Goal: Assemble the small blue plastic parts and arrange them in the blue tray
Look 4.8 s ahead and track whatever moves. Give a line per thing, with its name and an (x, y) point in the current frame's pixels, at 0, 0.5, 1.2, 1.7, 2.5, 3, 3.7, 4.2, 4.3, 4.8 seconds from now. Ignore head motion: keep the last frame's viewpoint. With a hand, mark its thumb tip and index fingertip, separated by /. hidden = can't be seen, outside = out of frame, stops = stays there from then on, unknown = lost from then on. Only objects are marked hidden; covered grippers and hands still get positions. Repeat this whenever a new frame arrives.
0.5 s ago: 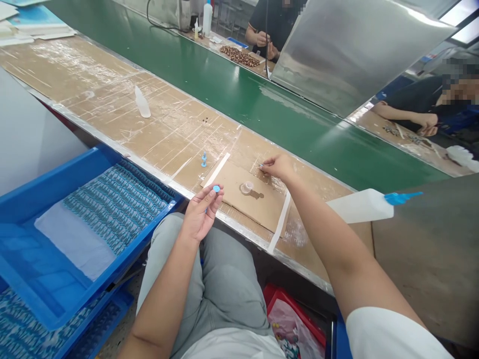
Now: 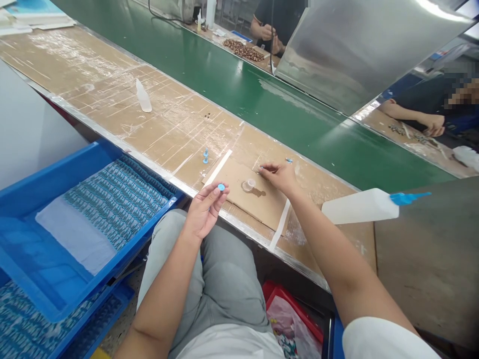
round blue plastic disc: (222, 186) (223, 187) (225, 189) (225, 188) (232, 196) (231, 196) (231, 197) (234, 203) (234, 205) (235, 226)
small blue plastic stem piece: hidden (262, 173) (255, 181) (259, 178) (242, 194) (240, 194) (239, 196) (243, 200) (244, 201) (244, 217)
left hand: (220, 191)/(219, 183) (222, 191)/(222, 184) (224, 192)/(223, 185) (225, 192)/(224, 186) (230, 198)/(232, 192) (230, 198)/(232, 192) (231, 201)/(231, 194) (235, 207)/(232, 199) (237, 210)/(233, 202) (236, 230)/(229, 221)
right hand: (262, 170)/(261, 168) (264, 171)/(265, 168) (257, 183)/(255, 179) (260, 182)/(262, 176) (244, 201)/(249, 191) (242, 202)/(246, 192) (240, 203)/(244, 195) (241, 204)/(247, 196) (240, 206)/(246, 197) (236, 226)/(241, 215)

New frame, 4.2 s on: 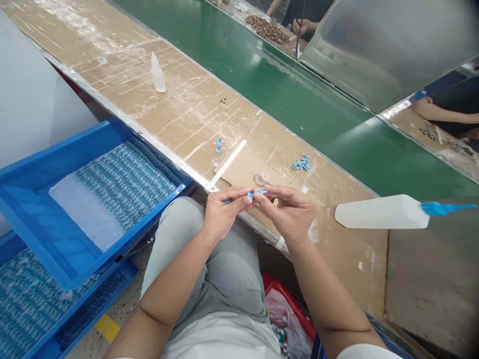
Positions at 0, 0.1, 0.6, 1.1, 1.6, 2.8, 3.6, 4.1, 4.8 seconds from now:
round blue plastic disc: (250, 195) (250, 197) (251, 219) (258, 220) (260, 224) (261, 216) (257, 215) (253, 168) (227, 143)
round blue plastic disc: hidden hidden hidden hidden hidden hidden hidden (220, 200) (204, 192)
round blue plastic disc: hidden hidden hidden hidden hidden hidden hidden (220, 205) (202, 196)
small blue plastic stem piece: (260, 192) (261, 194) (261, 211) (269, 211) (270, 216) (271, 204) (270, 205) (265, 160) (230, 139)
left hand: (252, 199)/(248, 191) (253, 202)/(248, 194) (253, 223)/(244, 213) (261, 227)/(251, 214) (263, 228)/(253, 217) (264, 220)/(261, 214) (258, 214)/(250, 207) (218, 175)/(234, 182) (193, 171)/(213, 167)
right hand: (257, 197)/(264, 189) (256, 199)/(263, 189) (252, 219)/(258, 208) (259, 218)/(267, 202) (260, 226)/(267, 214) (266, 212)/(268, 198) (259, 210)/(262, 196) (255, 167)/(258, 159) (232, 139)/(235, 132)

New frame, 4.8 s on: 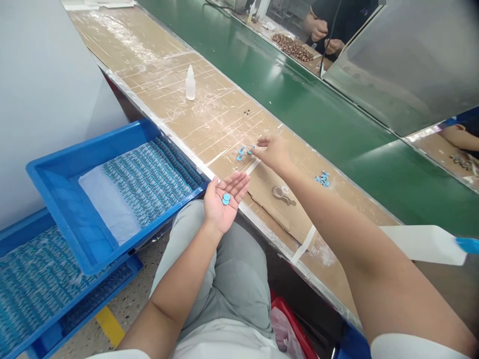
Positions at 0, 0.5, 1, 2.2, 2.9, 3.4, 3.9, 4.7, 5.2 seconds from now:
round blue plastic disc: (227, 197) (238, 203) (269, 201) (260, 190) (263, 190) (266, 192) (267, 192) (275, 199) (273, 198)
round blue plastic disc: (225, 201) (237, 208) (252, 214) hidden hidden hidden hidden hidden hidden
small blue plastic stem piece: hidden hidden hidden (314, 179) (311, 188) (298, 185) (292, 187) (289, 199) (284, 198)
left hand: (218, 176)/(239, 175) (231, 180)/(253, 178) (261, 195)/(268, 192) (259, 192)/(257, 186) (262, 192)/(261, 186) (266, 195)/(264, 188) (267, 197)/(266, 188) (274, 202)/(274, 195) (273, 202)/(271, 194)
right hand: (255, 149)/(258, 142) (244, 207)/(240, 198) (278, 204)/(275, 190) (310, 180)/(313, 185) (313, 189)/(314, 186) (301, 190)/(301, 185) (295, 190)/(294, 186) (289, 205)/(294, 198) (284, 204)/(290, 198)

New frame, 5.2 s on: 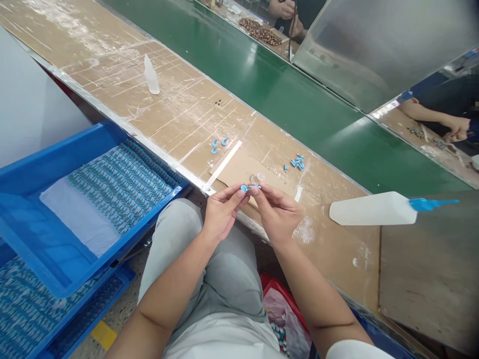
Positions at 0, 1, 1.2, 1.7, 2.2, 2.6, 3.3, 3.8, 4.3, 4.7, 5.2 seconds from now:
round blue plastic disc: (244, 187) (245, 194) (246, 196) (247, 217) (252, 228) (251, 224) (252, 212) (255, 197) (253, 195) (253, 179) (235, 140)
small blue plastic stem piece: (254, 186) (256, 192) (257, 195) (256, 209) (261, 218) (261, 217) (264, 206) (267, 198) (265, 193) (264, 173) (238, 136)
left hand: (244, 192)/(242, 184) (247, 200)/(243, 190) (249, 202)/(246, 192) (251, 224)/(240, 213) (254, 235)/(243, 224) (251, 226)/(246, 217) (251, 212)/(248, 208) (245, 197)/(255, 201) (248, 203)/(257, 194) (230, 191)/(236, 185) (204, 183)/(208, 175)
right hand: (254, 193)/(260, 185) (251, 198)/(261, 186) (251, 199)/(261, 189) (250, 215)/(255, 202) (251, 229)/(257, 212) (252, 225)/(263, 211) (258, 211)/(264, 199) (260, 202)/(273, 196) (256, 196)/(266, 187) (259, 176)/(264, 167) (239, 138)/(240, 133)

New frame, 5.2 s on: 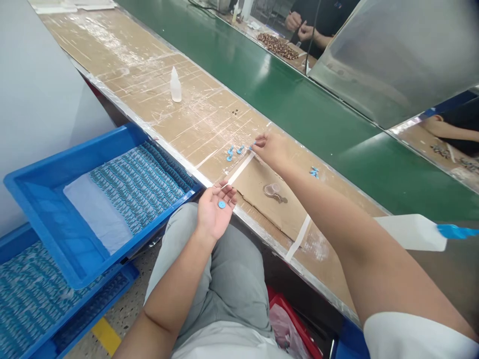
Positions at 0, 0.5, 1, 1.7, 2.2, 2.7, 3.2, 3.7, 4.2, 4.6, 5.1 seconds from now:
round blue plastic disc: (222, 204) (221, 203) (233, 210) (256, 197) (254, 193) (254, 194) (255, 193) (255, 193) (255, 193) (256, 193) (262, 199)
small blue plastic stem piece: (303, 180) (303, 180) (303, 180) (303, 180) (296, 176) (294, 175) (292, 177) (288, 183) (281, 184) (286, 183) (275, 198)
left hand: (222, 190)/(225, 182) (219, 187)/(226, 181) (229, 188)/(240, 185) (255, 199)/(257, 190) (254, 196)/(252, 187) (254, 197)/(253, 189) (255, 197)/(254, 188) (255, 197)/(253, 189) (255, 197)/(253, 188) (255, 195)/(256, 190) (261, 202)/(261, 195)
right hand: (255, 147)/(256, 142) (260, 151)/(259, 147) (235, 215)/(231, 204) (280, 197)/(280, 193) (294, 178)/(296, 175) (297, 179)/(293, 173) (293, 179)/(292, 175) (290, 188)/(290, 183) (284, 187)/(283, 184) (287, 186)/(289, 181) (275, 204)/(281, 197)

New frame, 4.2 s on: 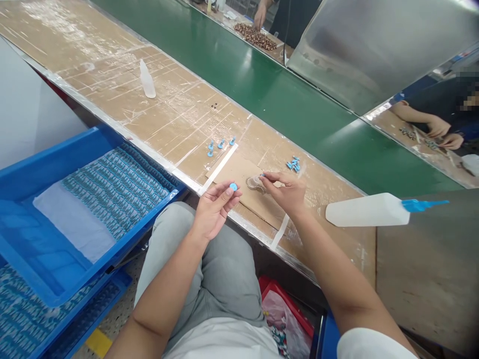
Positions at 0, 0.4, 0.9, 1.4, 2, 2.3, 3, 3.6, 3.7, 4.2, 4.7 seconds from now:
round blue plastic disc: (234, 186) (235, 187) (240, 192) (237, 192) (237, 195) (240, 199) (245, 215) (248, 230) (249, 230) (248, 239) (254, 224)
small blue plastic stem piece: (261, 176) (266, 174) (251, 190) (248, 191) (246, 195) (249, 196) (254, 207) (257, 220) (258, 221) (259, 230) (265, 218)
left hand: (233, 191)/(232, 183) (233, 189)/(235, 184) (239, 195)/(239, 188) (237, 195)/(239, 188) (238, 201)/(236, 193) (241, 204)/(238, 195) (249, 223)/(240, 209) (251, 239)/(237, 226) (251, 239)/(239, 226) (247, 241)/(236, 231) (256, 233)/(243, 218)
right hand: (264, 179)/(264, 175) (267, 177)/(269, 172) (252, 197)/(257, 189) (248, 197)/(253, 189) (245, 202)/(251, 193) (246, 203)/(253, 194) (247, 213)/(253, 194) (249, 230)/(249, 211) (251, 228)/(251, 209) (249, 237)/(253, 222) (257, 222)/(263, 213)

